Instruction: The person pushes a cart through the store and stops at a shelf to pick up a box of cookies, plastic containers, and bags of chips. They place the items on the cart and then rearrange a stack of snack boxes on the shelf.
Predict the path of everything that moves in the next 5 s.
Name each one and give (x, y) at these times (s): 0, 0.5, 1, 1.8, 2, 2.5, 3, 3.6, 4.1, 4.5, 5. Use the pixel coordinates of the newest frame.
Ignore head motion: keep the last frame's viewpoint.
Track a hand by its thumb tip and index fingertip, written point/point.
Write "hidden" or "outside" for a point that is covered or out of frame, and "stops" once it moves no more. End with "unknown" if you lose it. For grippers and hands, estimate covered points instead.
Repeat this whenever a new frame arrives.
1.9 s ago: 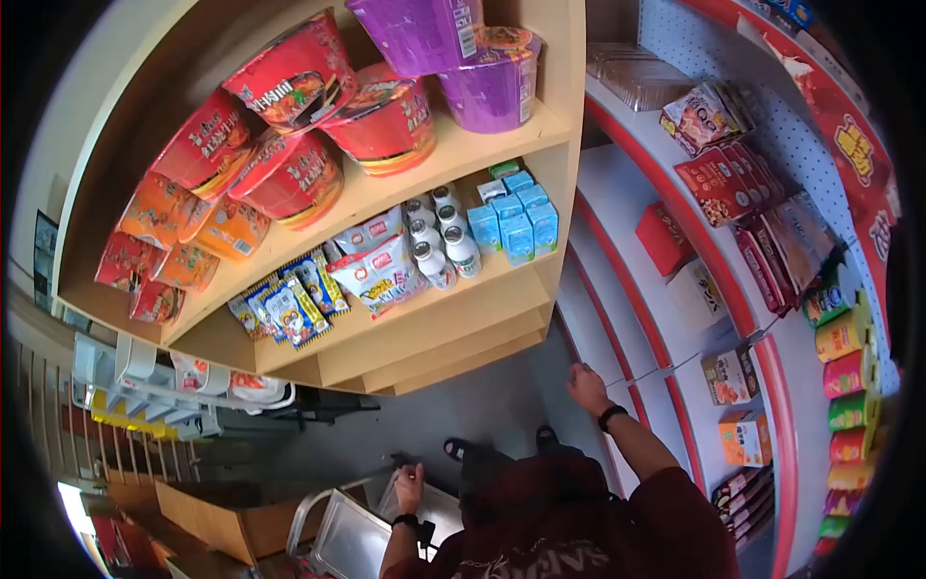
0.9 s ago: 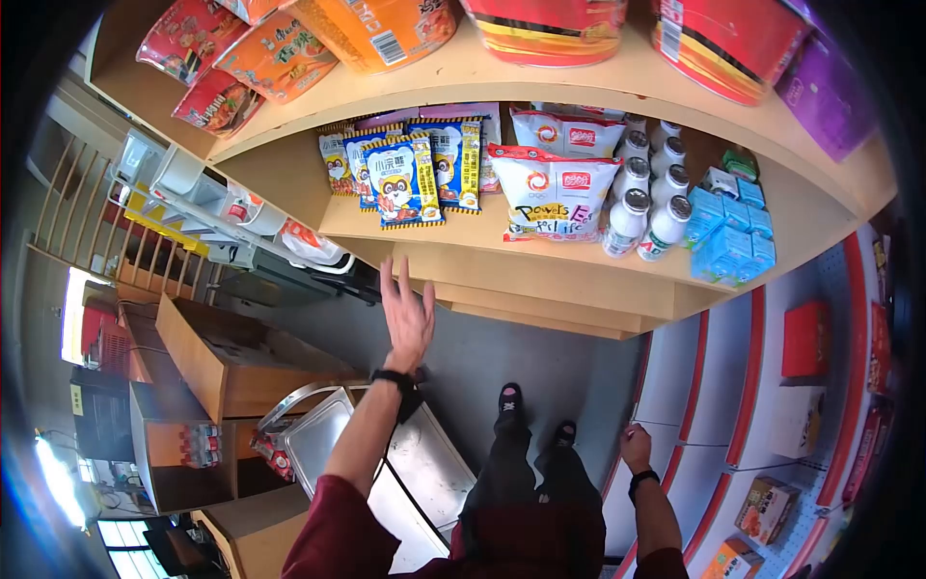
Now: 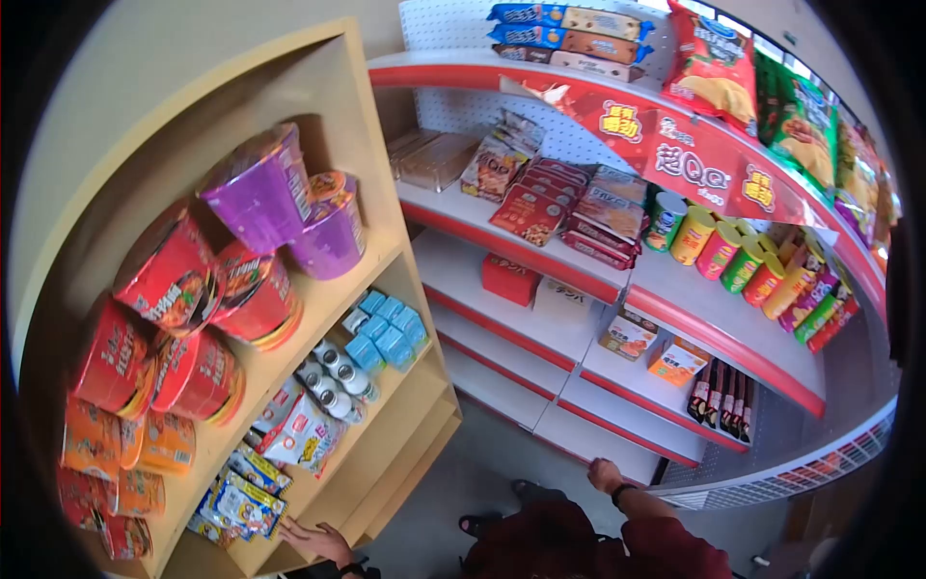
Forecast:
right hand: (589, 473)/(591, 470) (615, 475)/(617, 469) unknown

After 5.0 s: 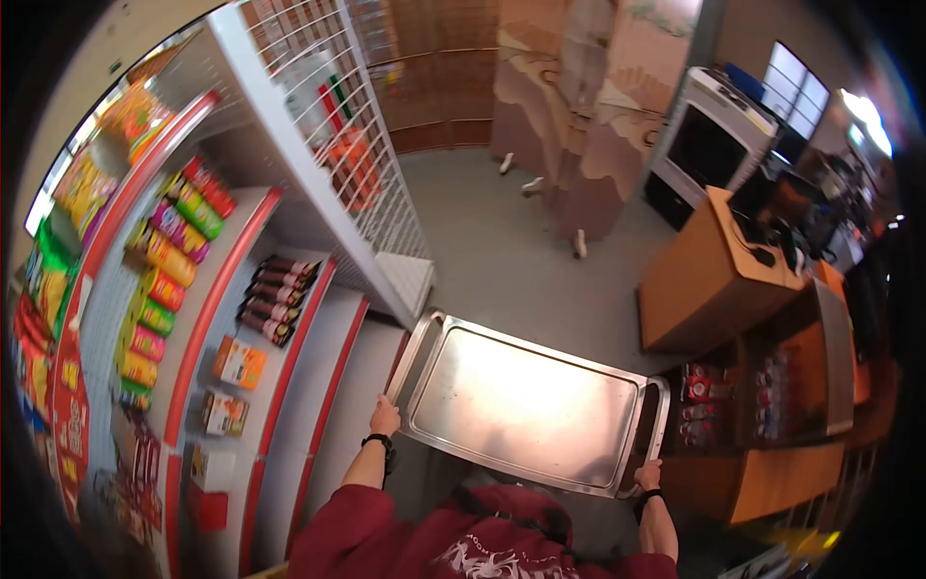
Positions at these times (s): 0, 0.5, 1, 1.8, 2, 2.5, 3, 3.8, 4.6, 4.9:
steel cart: (524, 405) (503, 409) (502, 377) (505, 374) (507, 378) (501, 376) (483, 388) (464, 383) (498, 373) (504, 366)
left hand: (395, 411)/(379, 396) (385, 449)/(370, 438) (390, 384)/(371, 368) (480, 461)/(470, 441) (510, 449)/(485, 433) (497, 436)/(481, 416) (504, 496)/(497, 481) (423, 487)/(423, 481) (421, 457)/(420, 454) (412, 375)/(405, 372)
right hand: (644, 468)/(655, 463) (646, 432)/(659, 421) (637, 429)/(653, 418) (622, 413)/(639, 388) (627, 424)/(620, 406) (590, 453)/(605, 436) (530, 476)/(551, 460) (525, 483)/(537, 480) (569, 463)/(580, 462) (574, 464)/(599, 449)

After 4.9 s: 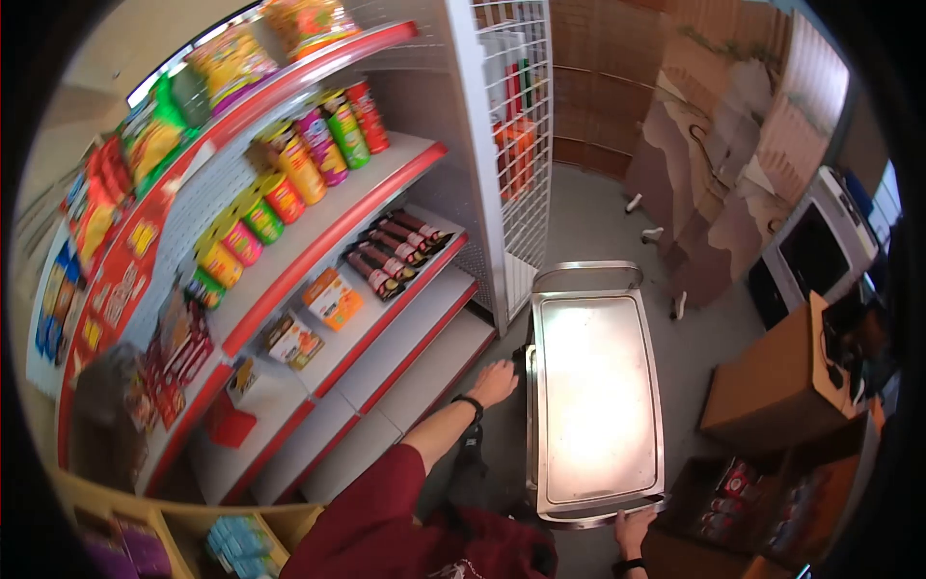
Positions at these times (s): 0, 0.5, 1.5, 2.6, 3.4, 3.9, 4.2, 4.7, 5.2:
steel cart: (596, 398) (601, 377) (574, 412) (520, 424) (479, 429) (465, 421) (459, 423) (448, 425) (447, 428)
left hand: (515, 376)/(509, 370) (572, 278)/(573, 262) (462, 372)/(456, 362) (406, 490)/(390, 489) (396, 525)/(373, 520) (397, 528)/(371, 520) (393, 527)/(373, 524) (378, 518)/(371, 520) (384, 521)/(372, 519)
right hand: (620, 513)/(648, 506) (594, 523)/(611, 531) (669, 498)/(695, 488) (659, 397)/(657, 374) (595, 353)/(597, 351) (579, 341)/(582, 318) (568, 334)/(571, 310) (557, 327)/(562, 313) (556, 323)/(561, 321)

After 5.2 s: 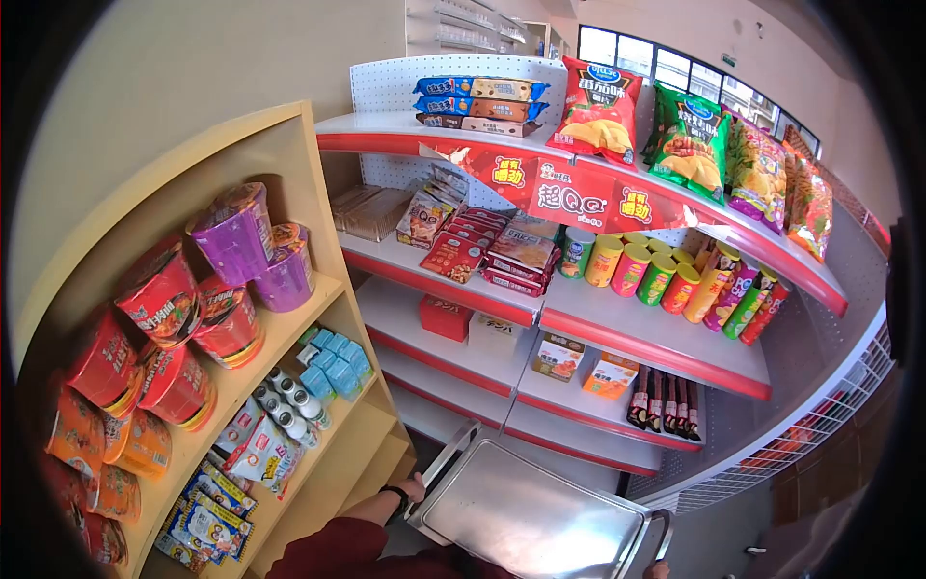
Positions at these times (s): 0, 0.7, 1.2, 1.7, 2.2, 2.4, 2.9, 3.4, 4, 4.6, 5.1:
steel cart: (532, 518) (560, 520) (553, 520) (544, 519) (550, 542) (541, 544) (542, 561) outside outside outside outside
left hand: (417, 492)/(410, 477) (434, 496)/(429, 484) unknown

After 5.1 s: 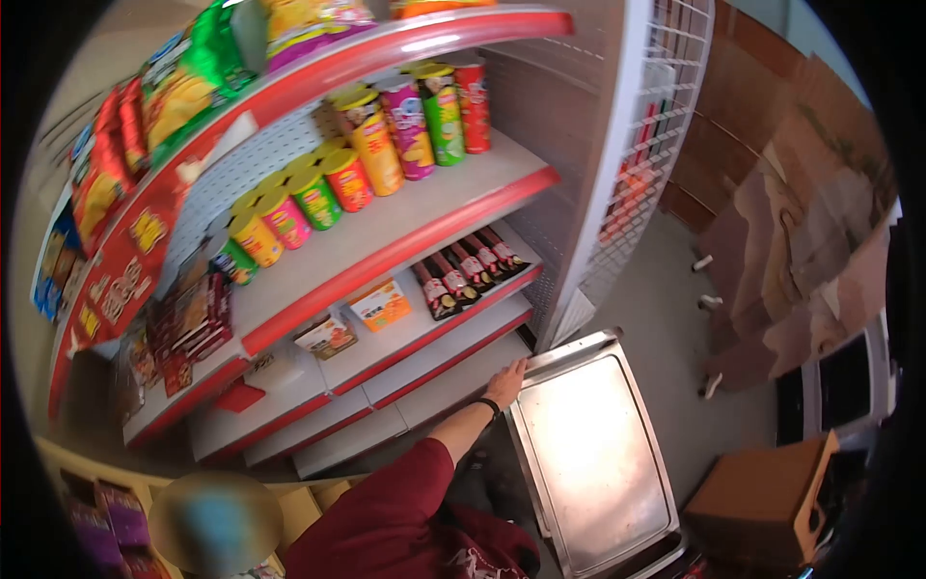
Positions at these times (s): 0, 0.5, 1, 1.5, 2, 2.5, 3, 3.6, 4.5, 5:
steel cart: (593, 460) (529, 417) hidden hidden hidden hidden (566, 428) stops
blue and cream cookie pack: (51, 261) (51, 261) (51, 261) (55, 256) (51, 257) (33, 250) (366, 390) (584, 421) (586, 391) hidden
left hand: (518, 378)/(521, 365) (363, 426)/(363, 416) (136, 393)/(126, 408) (59, 267)/(47, 243) (56, 281)/(41, 242) unknown
right hand: (603, 575)/(615, 571) (537, 432)/(546, 425) (297, 300)/(284, 287) (302, 289)/(299, 264) (303, 291)/(302, 270) (271, 313)/(270, 283) (414, 422)/(424, 375) (564, 435)/(581, 446) (569, 388)/(573, 374) unknown

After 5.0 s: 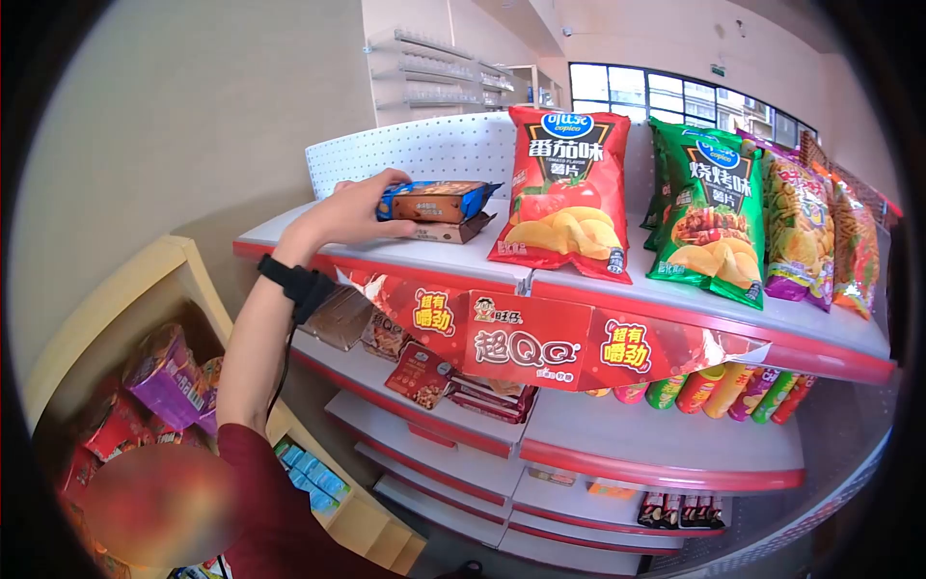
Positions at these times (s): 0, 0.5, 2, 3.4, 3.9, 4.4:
blue and brown cookie pack: (411, 190) (405, 174) outside hidden hidden outside
dark brown and beige cookie pack: (430, 230) (430, 230) hidden hidden hidden outside

